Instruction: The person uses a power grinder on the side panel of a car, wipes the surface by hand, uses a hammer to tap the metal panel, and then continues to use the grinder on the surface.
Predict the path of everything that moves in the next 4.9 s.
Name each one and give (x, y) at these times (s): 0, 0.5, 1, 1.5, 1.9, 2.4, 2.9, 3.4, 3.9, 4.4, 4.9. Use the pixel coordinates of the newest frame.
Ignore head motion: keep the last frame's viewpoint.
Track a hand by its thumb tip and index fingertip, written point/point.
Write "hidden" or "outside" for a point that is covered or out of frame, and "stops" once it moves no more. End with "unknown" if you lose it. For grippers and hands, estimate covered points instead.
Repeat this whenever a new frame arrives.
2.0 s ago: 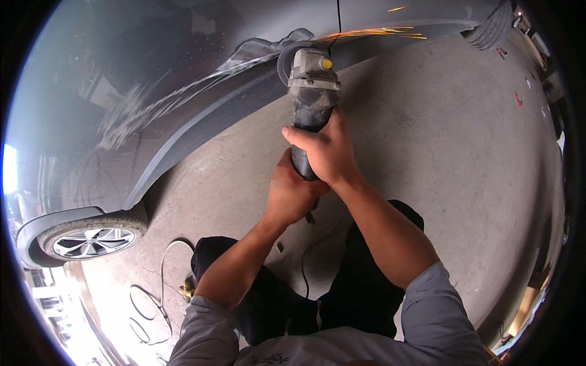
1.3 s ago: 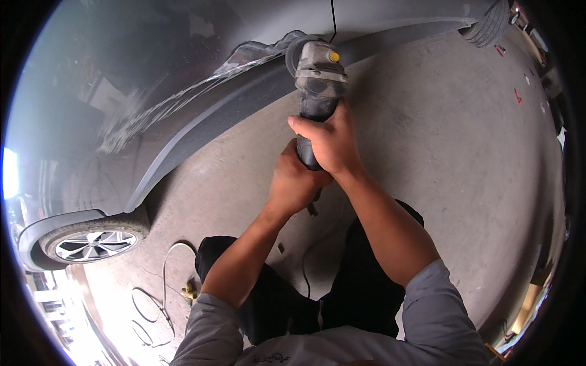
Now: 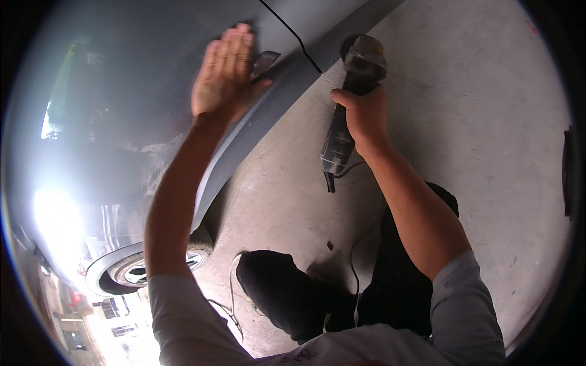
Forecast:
angle grinder: (353, 101) (360, 96) (348, 99) (346, 102) (335, 107) (300, 121) (292, 120) (291, 116) (290, 110) (296, 108) (300, 107)
left hand: (267, 81)/(248, 36) (260, 91)/(255, 51) (258, 96)/(257, 57) (239, 120)/(246, 86) (238, 113)/(240, 77) (330, 194)/(309, 157) (324, 186)/(306, 154) (324, 181)/(305, 151) (327, 177)/(309, 149) (326, 174)/(310, 147) (328, 173)/(313, 146)
right hand: (333, 93)/(346, 88) (341, 88)/(351, 87) (324, 98)/(340, 93) (320, 105)/(340, 92) (310, 110)/(331, 96) (282, 143)/(303, 116) (269, 142)/(294, 119) (269, 139)/(292, 113) (273, 136)/(296, 110) (274, 129)/(299, 106) (274, 128)/(300, 102)

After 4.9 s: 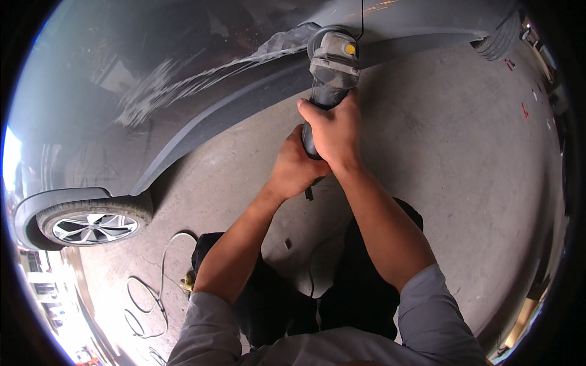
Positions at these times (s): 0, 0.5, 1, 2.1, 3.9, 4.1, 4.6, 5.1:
angle grinder: (330, 91) (324, 95) (323, 99) (392, 108) (385, 120) (386, 120) (388, 114) (386, 124)
left hand: (333, 164)/(320, 135) (333, 169)/(318, 138) (330, 173)/(314, 145) (250, 82)/(274, 45) (138, 139)/(144, 108) (131, 114)/(87, 101) (176, 114)/(128, 112) (168, 92)/(112, 93)
right hand: (300, 100)/(330, 87) (298, 110)/(327, 97) (297, 112)/(324, 100) (374, 103)/(382, 101) (375, 104)/(381, 101) (373, 105)/(379, 96) (376, 104)/(380, 99) (375, 109)/(379, 106)

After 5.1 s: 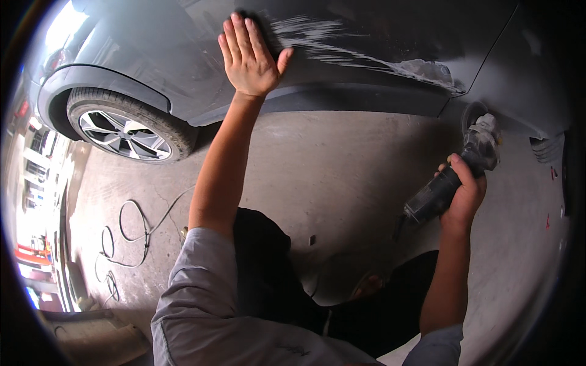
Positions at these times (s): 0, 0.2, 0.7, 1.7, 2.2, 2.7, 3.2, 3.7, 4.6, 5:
angle grinder: (458, 171) (460, 176) (465, 172) (284, 105) (282, 105) (294, 108) (293, 106) (304, 109) (325, 112) (322, 110)
left hand: (296, 49)/(245, 17) (296, 61)/(252, 35) (342, 69)/(332, 29) (293, 168)/(285, 132) (287, 167)/(285, 131) (287, 165)/(287, 132) (293, 166)/(292, 133) (298, 166)/(298, 131) (309, 168)/(310, 132) (319, 169)/(321, 135)
right hand: (456, 156)/(457, 155) (458, 161)/(460, 160) (457, 163)/(461, 163) (252, 125)/(283, 102) (250, 121)/(285, 100) (256, 119)/(293, 103) (260, 119)/(296, 102) (267, 121)/(304, 106) (285, 120)/(321, 108) (291, 121)/(330, 109)

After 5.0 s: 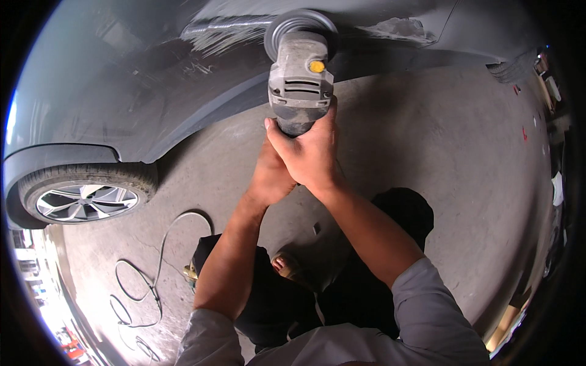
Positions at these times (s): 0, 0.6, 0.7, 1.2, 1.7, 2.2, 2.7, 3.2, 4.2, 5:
angle grinder: (300, 96) (312, 90) (317, 88) (331, 88) (342, 85) (365, 93) (323, 89) (400, 98) (447, 121) (409, 120)
left hand: (316, 163)/(305, 123) (323, 161)/(311, 123) (326, 158)/(313, 121) (334, 155)/(322, 115) (344, 153)/(331, 114) (349, 153)/(338, 112) (340, 146)/(332, 115) (375, 148)/(366, 106) (300, 22)/(331, 31) (337, 175)/(324, 121)
right hand: (271, 120)/(311, 93) (286, 114)/(323, 88) (290, 111)/(327, 87) (300, 107)/(338, 90) (315, 103)/(353, 89) (336, 98)/(363, 91) (313, 109)/(347, 85) (382, 91)/(391, 89) (448, 103)/(445, 104) (399, 125)/(395, 115)

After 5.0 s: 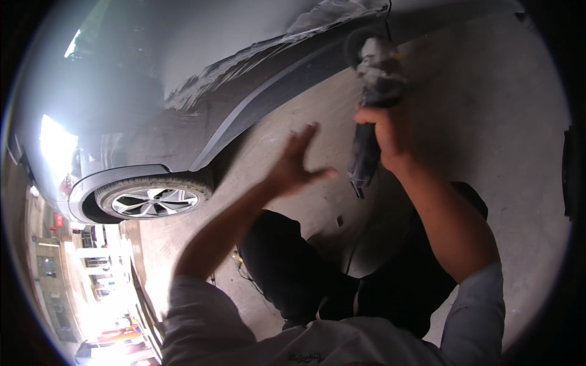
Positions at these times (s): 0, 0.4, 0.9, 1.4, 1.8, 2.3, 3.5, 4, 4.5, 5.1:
angle grinder: (375, 105) (341, 108) (384, 122) (417, 131) (400, 131) (397, 139) (341, 144) (335, 136) (312, 183) (307, 174)
metal body hammer: hidden hidden hidden hidden (257, 363) (257, 363) (257, 363) (257, 363) (272, 365) (226, 312)
left hand: (325, 170)/(309, 123) (360, 164)/(350, 146) (368, 197)/(356, 145) (389, 194)/(386, 145) (380, 198)/(376, 162) (375, 200)/(372, 172) (228, 296)/(230, 295) (261, 347)/(256, 352) (269, 356)/(270, 360) (234, 291)/(234, 287)
right hand: (359, 114)/(360, 103) (322, 124)/(325, 114) (367, 116)/(370, 116) (410, 114)/(410, 116) (395, 113)/(394, 119) (389, 120)/(389, 124) (333, 154)/(342, 148) (322, 140)/(319, 125) (284, 179)/(284, 165) (246, 179)/(244, 171)

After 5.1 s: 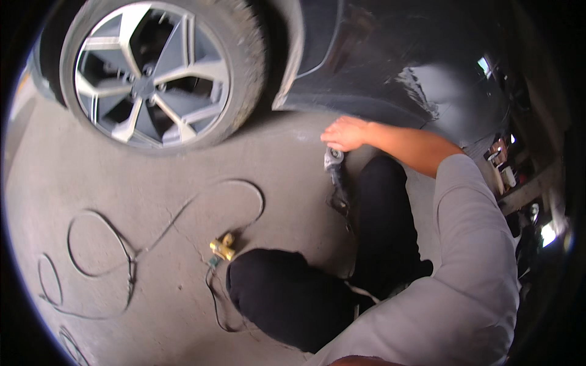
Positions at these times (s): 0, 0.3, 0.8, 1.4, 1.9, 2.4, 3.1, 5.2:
metal body hammer: (197, 341) (212, 198) (379, 141) (401, 170) (416, 154) (423, 151) (420, 133) (412, 141)
left hand: (157, 308)/(153, 301) (201, 215)/(205, 201) (387, 167)/(399, 161) (389, 106)/(406, 110) (400, 105)/(413, 105) (385, 98)/(404, 109) (374, 91)/(389, 92) (381, 101)/(391, 97)
right hand: (329, 147)/(326, 140) (350, 148)/(345, 139) (358, 173)/(343, 162) (385, 171)/(385, 175) (395, 153)/(393, 150) (402, 152)/(399, 146) (402, 134)/(407, 129) (399, 146)/(405, 145)

